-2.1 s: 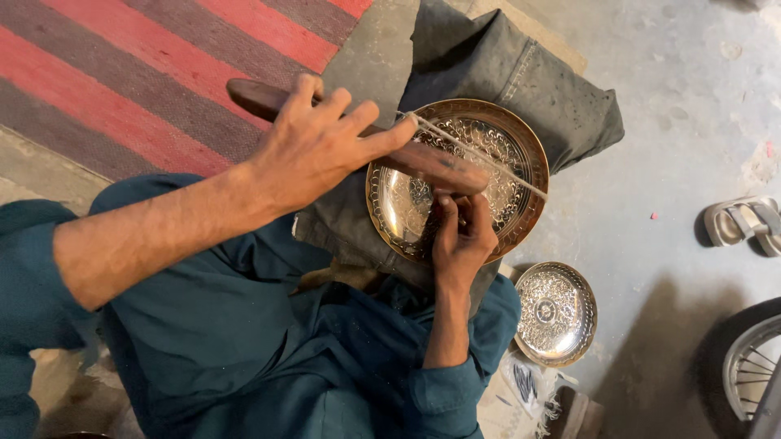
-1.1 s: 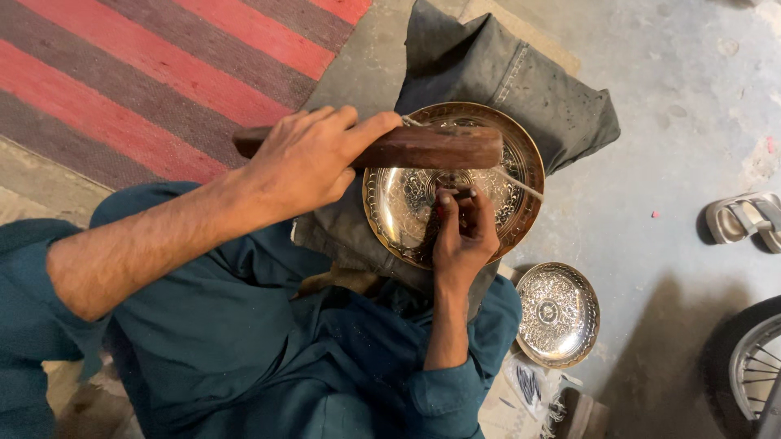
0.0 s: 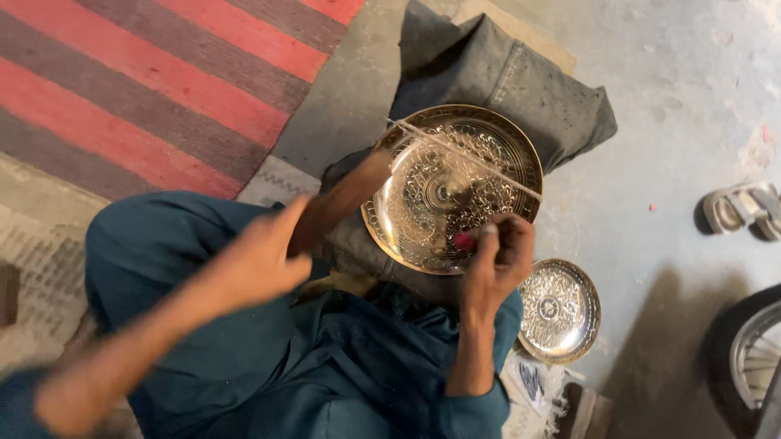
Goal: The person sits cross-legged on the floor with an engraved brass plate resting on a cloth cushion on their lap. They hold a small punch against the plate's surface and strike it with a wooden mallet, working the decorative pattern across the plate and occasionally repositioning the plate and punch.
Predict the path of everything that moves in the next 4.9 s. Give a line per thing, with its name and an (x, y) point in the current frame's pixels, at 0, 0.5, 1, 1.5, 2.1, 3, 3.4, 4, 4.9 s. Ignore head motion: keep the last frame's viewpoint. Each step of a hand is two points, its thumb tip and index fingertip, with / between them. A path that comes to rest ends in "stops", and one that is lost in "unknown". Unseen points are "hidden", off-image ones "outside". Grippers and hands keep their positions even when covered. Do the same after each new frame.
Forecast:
wooden mallet: (320, 217) (296, 310) (291, 314) stops
small metal punch: (477, 237) (534, 221) (513, 299) (513, 267) hidden hidden (496, 320) (480, 227) (477, 228)
left hand: (307, 256)/(311, 191) (307, 325)/(299, 277) (368, 210)/(355, 185) (365, 225)/(354, 207) (504, 409)/outside outside (301, 301)/(305, 263) (295, 342)/(289, 295) (294, 338)/(287, 280)
right hand: (489, 225)/(496, 218) (539, 197)/(542, 195) (501, 291)/(508, 292) (506, 259)/(514, 259) (497, 257)/(494, 260) (508, 307)/(491, 307) (503, 320)/(499, 312) (480, 236)/(491, 222) (477, 233)/(484, 219)

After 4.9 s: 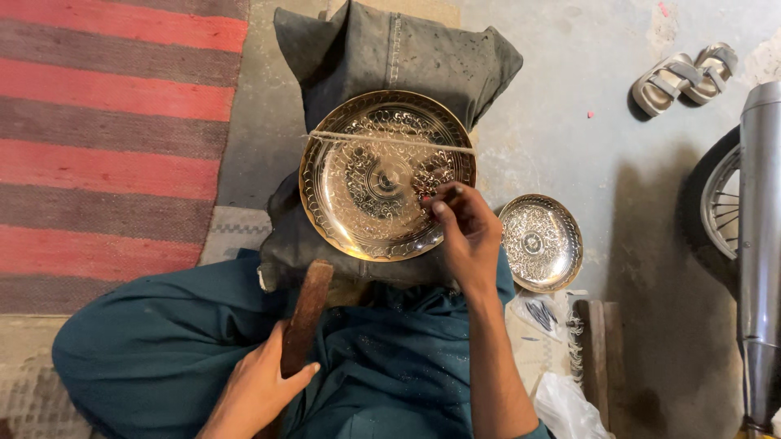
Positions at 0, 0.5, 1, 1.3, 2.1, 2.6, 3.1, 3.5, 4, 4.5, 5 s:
wooden mallet: (297, 344) (294, 352) (305, 333) (306, 324) (275, 244) (271, 234) (265, 240) (264, 241) (262, 230) (267, 227) (263, 235)
small metal punch: (436, 200) (442, 202) (361, 169) (346, 160) (346, 158) (348, 157) (351, 163) (351, 163) (347, 162) (347, 161) (350, 167)
left hand: (312, 366)/(284, 316) (286, 285)/(273, 263) (330, 327)/(304, 300) (328, 343)/(302, 309) (290, 261)/(256, 225) (287, 250)/(257, 200) (271, 239)/(252, 194) (266, 234)/(257, 189) (277, 237)/(242, 193) (272, 238)/(256, 189) (270, 239)/(251, 189)
right hand: (438, 205)/(438, 189) (445, 200)/(446, 184) (367, 185)/(356, 167) (355, 175)/(339, 159) (351, 173)/(341, 149) (353, 172)/(342, 146) (358, 171)/(344, 148) (357, 172)/(342, 150) (355, 174)/(339, 153) (358, 172)/(342, 153) (354, 174)/(349, 166)

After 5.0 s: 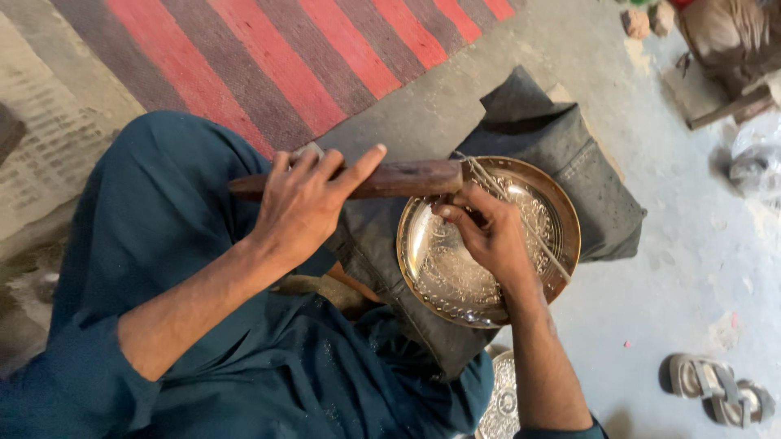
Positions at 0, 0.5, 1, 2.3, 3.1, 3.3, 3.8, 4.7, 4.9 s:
wooden mallet: (354, 182) (364, 171) (362, 182) (375, 170) (369, 171) (376, 159) (373, 159) (360, 166) (360, 165)
small metal punch: (444, 202) (447, 195) (450, 194) (452, 193) (454, 188) (453, 190) (452, 189) (447, 195) (446, 194)
left hand: (338, 194)/(375, 144) (339, 192)/(380, 147) (352, 218)/(371, 145) (352, 208)/(383, 138) (339, 204)/(376, 135) (351, 197)/(381, 125) (341, 170)/(388, 134) stops
right hand: (441, 210)/(444, 201) (445, 210)/(445, 190) (446, 208)/(451, 185) (445, 206)/(450, 184) (444, 200)/(455, 178) (443, 202)/(457, 178) (445, 200)/(455, 175) (444, 200)/(445, 187) (444, 201)/(445, 189)

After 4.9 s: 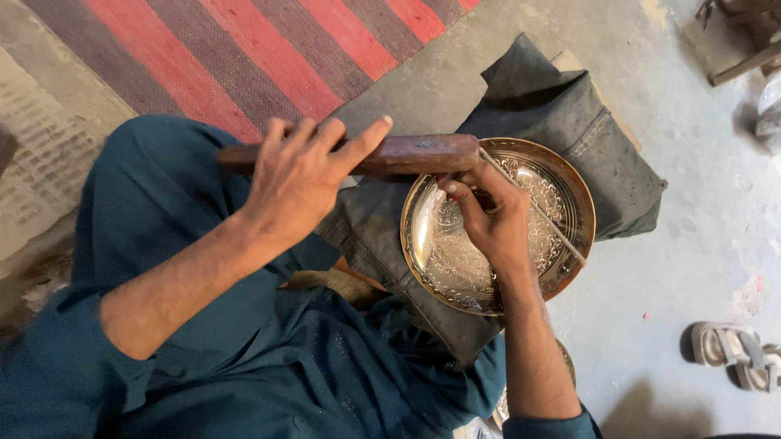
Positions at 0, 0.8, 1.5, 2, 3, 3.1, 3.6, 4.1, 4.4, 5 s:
wooden mallet: (354, 156) (353, 156) (218, 309) (286, 323) stops
small metal punch: (449, 178) (447, 179) (569, 253) hidden hidden hidden hidden hidden hidden hidden
large engraved brass plate: (498, 227) (498, 227) (498, 227) (486, 222) (480, 229) (481, 232) (480, 237) (479, 228) (480, 225) (489, 224)
thin grey cord: (535, 205) (535, 205) (535, 205) (535, 205) (535, 205) (535, 205) (535, 205) (535, 205) (482, 225) (531, 185)
left hand: (344, 160)/(384, 115) (339, 157)/(379, 113) (200, 338)/(254, 280) (301, 263)/(311, 246) (436, 211)/(417, 116) (433, 231)/(418, 134) (409, 237)/(394, 215) (406, 200)/(403, 186) (429, 163)/(431, 146) (442, 122)/(445, 112)
right hand: (447, 185)/(448, 172) (445, 186)/(447, 163) (571, 257)/(586, 242) (553, 253)/(548, 244) (489, 285)/(468, 274) (493, 285)/(471, 275) (538, 243)/(511, 234) (504, 288)/(478, 273) (499, 277)/(476, 262) (574, 255)/(562, 259)

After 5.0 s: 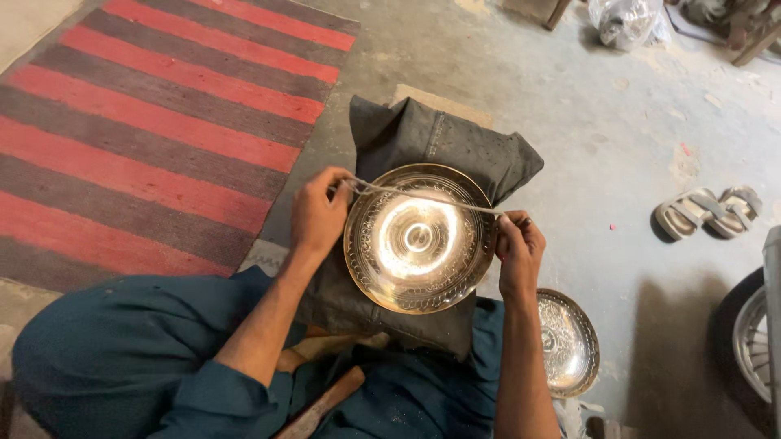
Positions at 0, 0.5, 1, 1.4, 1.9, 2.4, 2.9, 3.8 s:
thin grey cord: (427, 198) (435, 192) (443, 200) (445, 200) (429, 185) (437, 189) (451, 191) (439, 191)
left hand: (350, 181)/(349, 173) (354, 225)/(351, 218) (369, 208)/(358, 188) (398, 198)/(398, 190) (375, 167)/(370, 166) (371, 203)/(368, 188) (400, 188)/(388, 192) (386, 173)/(382, 178)
right hand: (506, 219)/(500, 227) (506, 204)/(494, 203) (516, 224)/(507, 220) (500, 223)/(501, 217) (501, 204)/(491, 218) (509, 215)/(502, 235) (525, 215)/(517, 222) (506, 202)/(504, 221)

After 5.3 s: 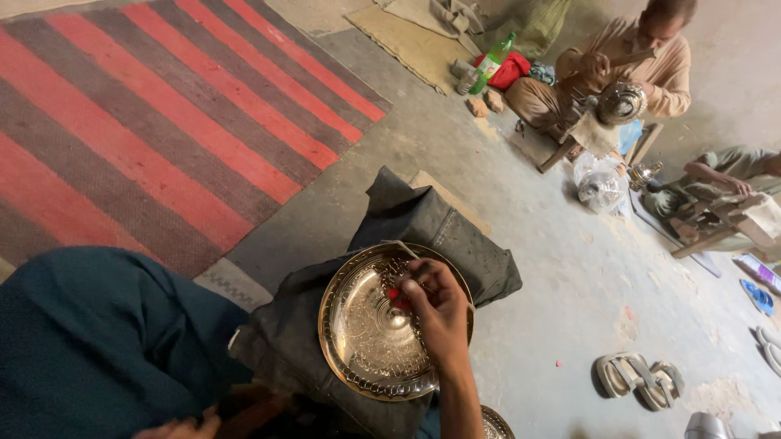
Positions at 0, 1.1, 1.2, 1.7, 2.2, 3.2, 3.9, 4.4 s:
wooden mallet: (238, 421) (274, 286) (278, 280) (295, 265) (290, 264) (307, 252) (295, 259) (295, 249)
small metal punch: (405, 287) (380, 267) stops
left hand: outside/(214, 431) (277, 318)/(289, 242) (280, 304)/(298, 228) (281, 284)/(320, 225) (277, 266)/(326, 226) (288, 258)/(328, 226) (284, 261)/(326, 221) (290, 262)/(323, 215)
right hand: (408, 279)/(409, 267) (376, 277)/(380, 257) (376, 278)/(379, 258) (377, 279)/(382, 257) (379, 280)/(383, 264) (381, 282)/(384, 265) (379, 281)/(379, 263) (379, 280)/(380, 260)

